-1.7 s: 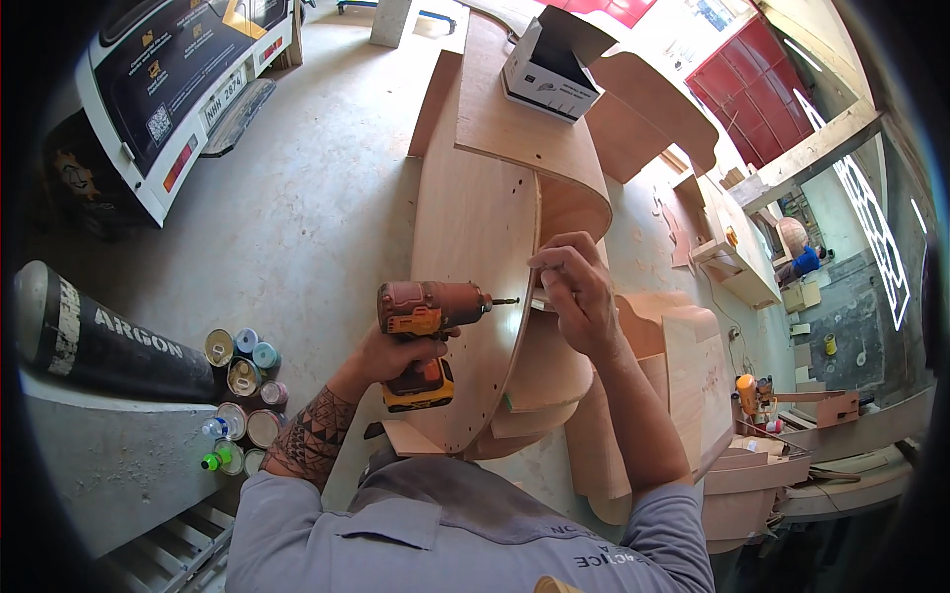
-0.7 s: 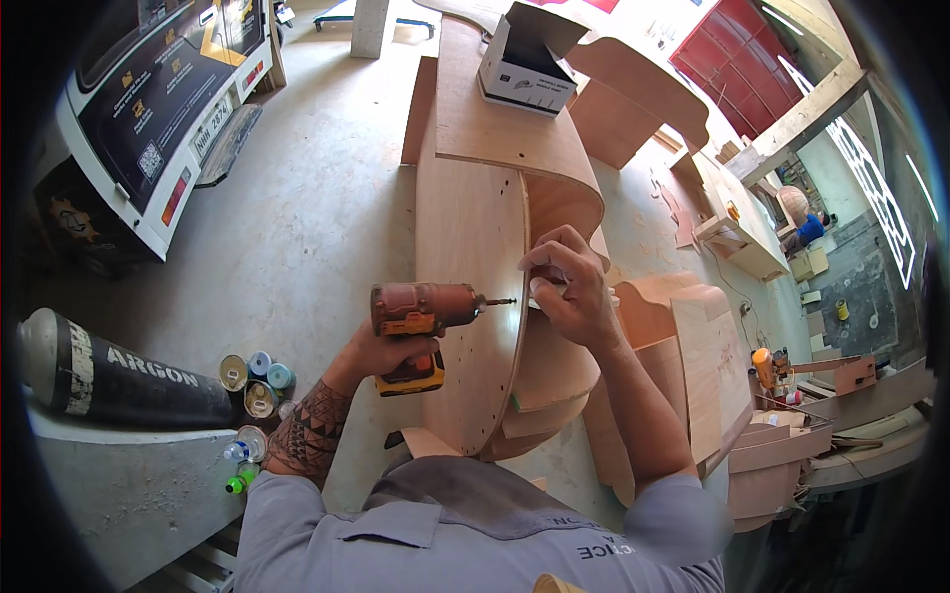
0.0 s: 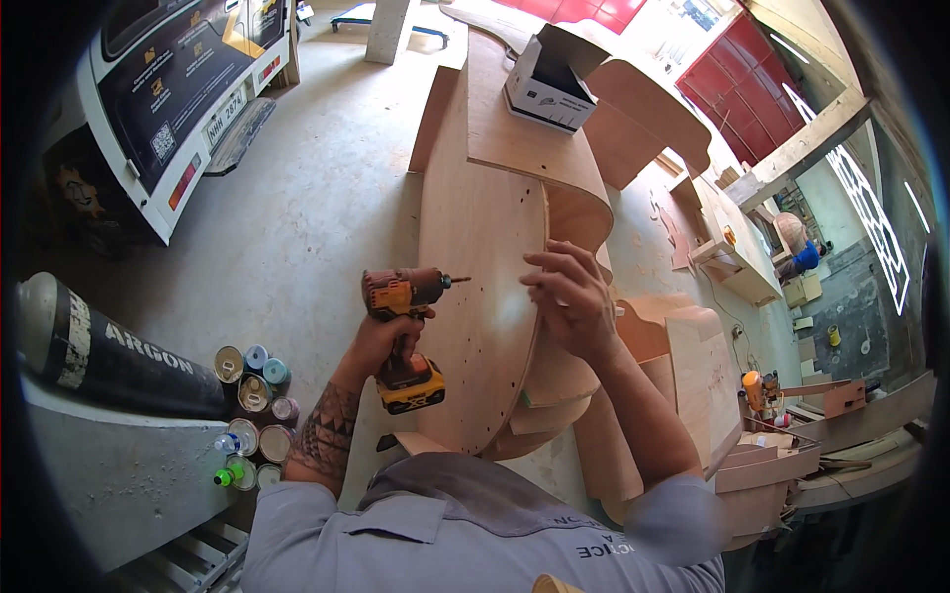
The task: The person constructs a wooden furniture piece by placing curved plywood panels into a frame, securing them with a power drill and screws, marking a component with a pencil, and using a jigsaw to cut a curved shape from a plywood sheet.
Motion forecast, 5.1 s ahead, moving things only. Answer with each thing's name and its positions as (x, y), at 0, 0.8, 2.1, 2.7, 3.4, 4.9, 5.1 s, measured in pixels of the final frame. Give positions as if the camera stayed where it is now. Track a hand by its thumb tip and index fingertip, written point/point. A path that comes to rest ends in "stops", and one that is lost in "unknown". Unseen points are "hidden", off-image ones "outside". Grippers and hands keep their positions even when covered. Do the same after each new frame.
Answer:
yellow and red cordless drill: (402, 319) (423, 321) (441, 275) (646, 349) (664, 338) (437, 375) (418, 395)
curved plywood panel: (555, 306) (555, 306) (555, 306) (555, 306) (543, 301) (515, 299) (514, 250)
left hand: (421, 327)/(430, 319) (437, 324)/(444, 321) (436, 289)/(436, 240) (568, 326)/(545, 260) (585, 316)/(570, 255) (407, 379)/(390, 344) (392, 394)/(374, 363)
right hand: (539, 289)/(539, 281) (595, 262)/(574, 270) (622, 244)/(604, 234) (608, 242)/(593, 232) (613, 295)/(632, 288) (564, 293)/(590, 285) (559, 254)/(585, 240)

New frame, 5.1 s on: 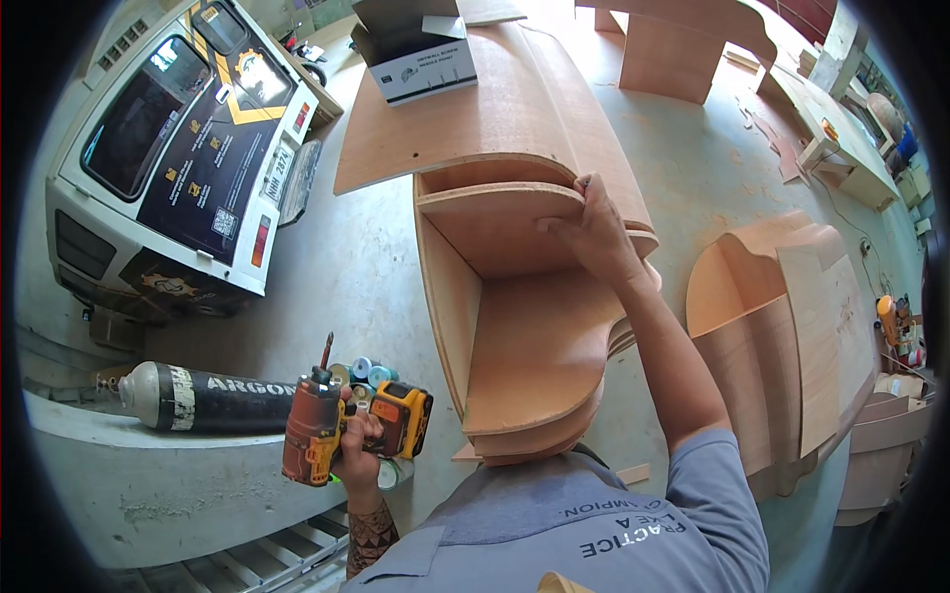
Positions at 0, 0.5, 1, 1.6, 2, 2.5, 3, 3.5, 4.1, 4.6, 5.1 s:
yellow and red cordless drill: (338, 425) (346, 438) (357, 423) (275, 76) (348, 40) (367, 52) stops
curved plywood panel: (512, 230) (513, 221) (504, 220) (484, 207) (457, 210) (466, 209) (511, 212) (490, 230) (504, 233) (477, 258) (450, 294)
left hand: (351, 418)/(341, 392) (360, 430)/(352, 405) (373, 417)/(366, 392) (279, 50)/(290, 37) (354, 21)/(362, 18) (407, 134)/(377, 107) (470, 176)/(473, 153) (463, 207)/(453, 169) (460, 205)/(454, 164) (476, 222)/(460, 171) (661, 368)/(652, 369)
right hand: (542, 226)/(574, 197) (532, 207)/(584, 177) (526, 202)/(581, 171) (520, 193)/(566, 159) (507, 200)/(548, 164) (510, 197)/(550, 160) (565, 158)/(576, 150) (427, 17)/(426, 6) (554, 146)/(553, 123) (623, 240)/(618, 220) (615, 253)/(607, 220)

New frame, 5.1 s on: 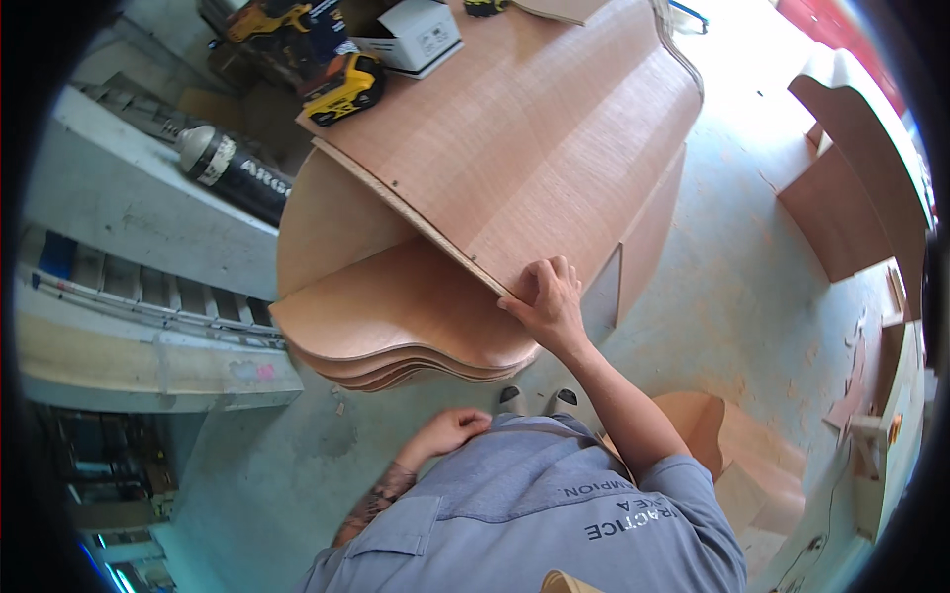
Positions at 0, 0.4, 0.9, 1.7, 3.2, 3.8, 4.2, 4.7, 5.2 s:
curved plywood panel: (416, 225) (436, 231) (443, 229) (417, 218) (417, 207) (436, 245) (447, 255) stops
yellow pencil: hidden hidden hidden (500, 295) (393, 124) (431, 171) (495, 244) (542, 280) (593, 341)
left hand: (481, 421)/(482, 415) (461, 460)/(459, 463) (459, 457)/(455, 461) (459, 267)/(468, 245) (452, 202)/(411, 190) (402, 194)/(418, 187) (399, 199)/(413, 193) stops
right hand: (506, 304)/(529, 274) (520, 300)/(542, 276) (528, 294)/(546, 272) (542, 292)/(543, 262) (433, 95)/(415, 98) (487, 178)/(463, 163) (536, 261)/(522, 246) (581, 281)/(570, 273) (621, 335)/(614, 333)

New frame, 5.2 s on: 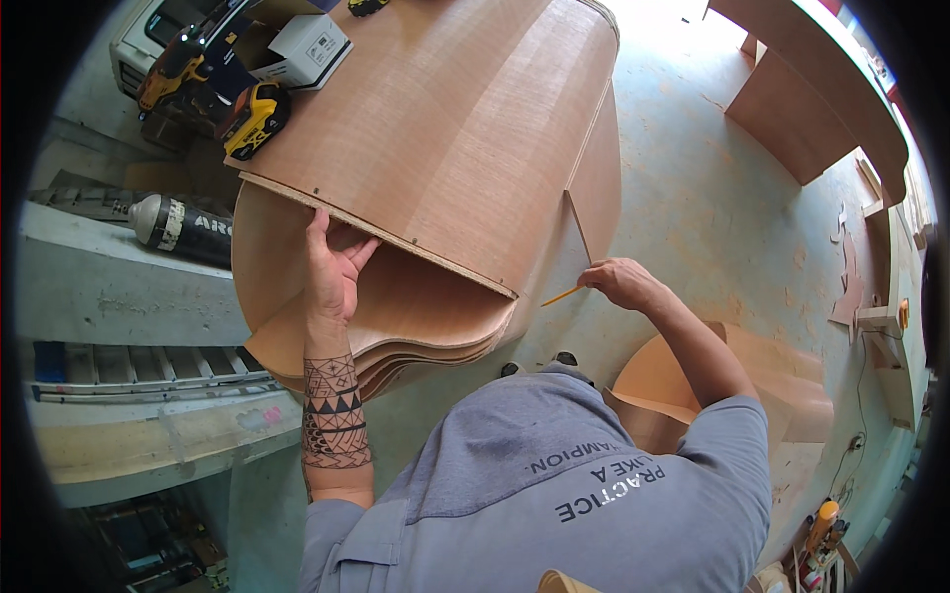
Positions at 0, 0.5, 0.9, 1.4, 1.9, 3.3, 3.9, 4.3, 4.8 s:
curved plywood panel: (389, 252) (395, 251) (385, 253) (382, 246) (379, 253) (640, 130) (808, 258) (834, 293) (869, 288)
yellow pencil: (563, 295) (492, 256) (601, 301) (575, 248) (550, 243) (753, 192) (831, 338) (839, 374) (855, 364)
left hand: (318, 210)/(334, 200) (322, 210)/(337, 199) (329, 208)/(342, 197) (350, 199)/(341, 190) (343, 167)/(281, 190) (514, 117)/(495, 81) (624, 249)/(615, 244) (701, 137)/(695, 137) (876, 319)/(887, 323)
right hand: (589, 281)/(581, 282) (532, 253)/(522, 248) (622, 302)/(621, 303) (585, 272)/(582, 279) (551, 266)/(556, 280) (723, 188)/(716, 199) (826, 307)/(815, 317) (840, 340)/(828, 348) (857, 323)/(851, 332)

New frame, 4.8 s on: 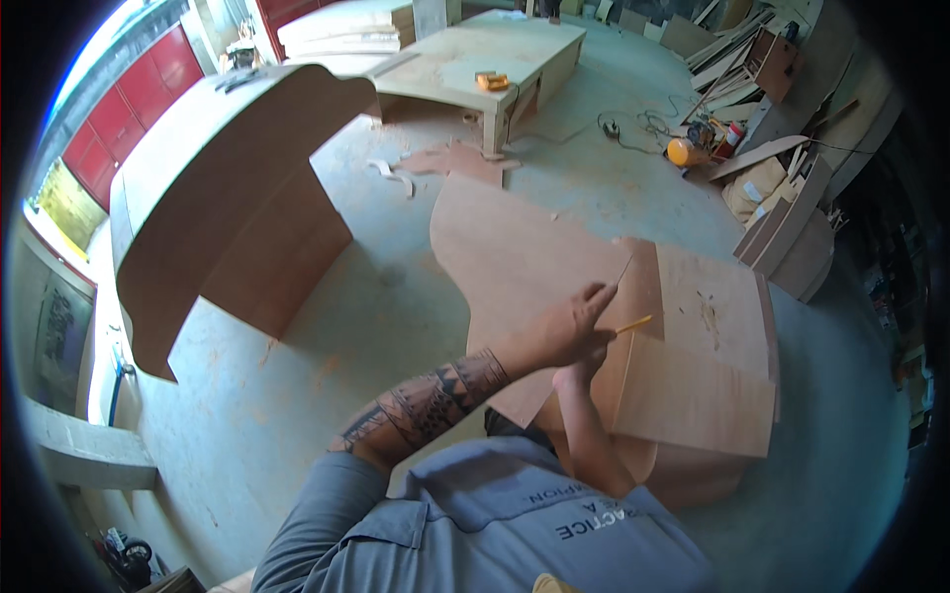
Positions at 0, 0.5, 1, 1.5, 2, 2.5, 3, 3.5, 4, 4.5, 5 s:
curved plywood panel: (520, 267) (511, 190) (642, 207) (669, 211) (641, 108) (636, 83) (613, 78) (571, 60) (540, 60) (484, 86) (475, 120)
yellow pencil: (632, 325) (614, 204) (440, 213) hidden hidden hidden hidden hidden hidden hidden hidden
yellow jigsaw: (493, 80) (493, 80) (493, 80) (493, 80) (493, 80) (493, 80) (493, 80) (493, 80) (483, 94) (475, 77) (514, 85)
left hand: (600, 330)/(603, 289) (601, 211)/(602, 201) (437, 216)/(437, 221) (439, 200)/(437, 207) (490, 143)/(487, 149) (509, 119)/(507, 124) (523, 112)/(521, 117) (536, 83)/(535, 90) (488, 108)/(491, 119) (482, 97)/(478, 100) (528, 108)/(526, 114)
right hand: (577, 317)/(583, 319) (554, 220)/(564, 221) (662, 230)/(659, 238) (676, 227)/(671, 240) (660, 120)/(657, 127) (655, 88)/(655, 96) (635, 81)/(632, 87) (594, 54)/(595, 62) (559, 48)/(558, 57) (505, 71)/(506, 80) (500, 104)/(508, 109)

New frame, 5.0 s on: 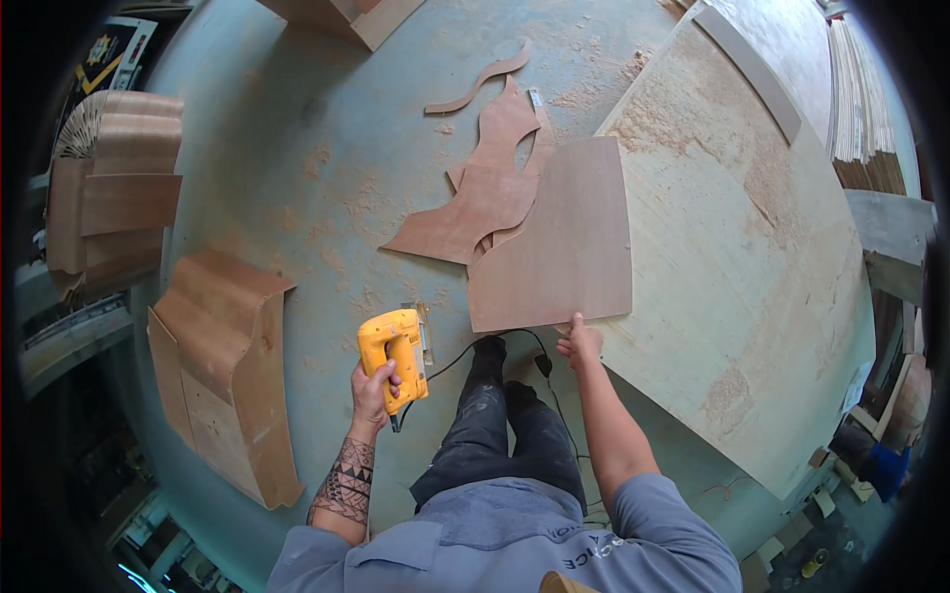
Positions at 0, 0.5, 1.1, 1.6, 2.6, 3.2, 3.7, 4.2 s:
yellow jigsaw: (395, 356) (440, 323) (460, 305) (463, 302) (465, 291) (464, 283) (464, 278) (467, 271)
left hand: (395, 361)/(392, 351) (448, 359)/(438, 344) (463, 358)/(451, 351) (465, 364)/(453, 359) (465, 359)/(454, 350) (465, 353)/(453, 342) (466, 349)/(454, 343) (465, 345)/(454, 337)
right hand: (586, 311)/(579, 326) (607, 234)/(645, 234) (603, 244)/(644, 242) unknown

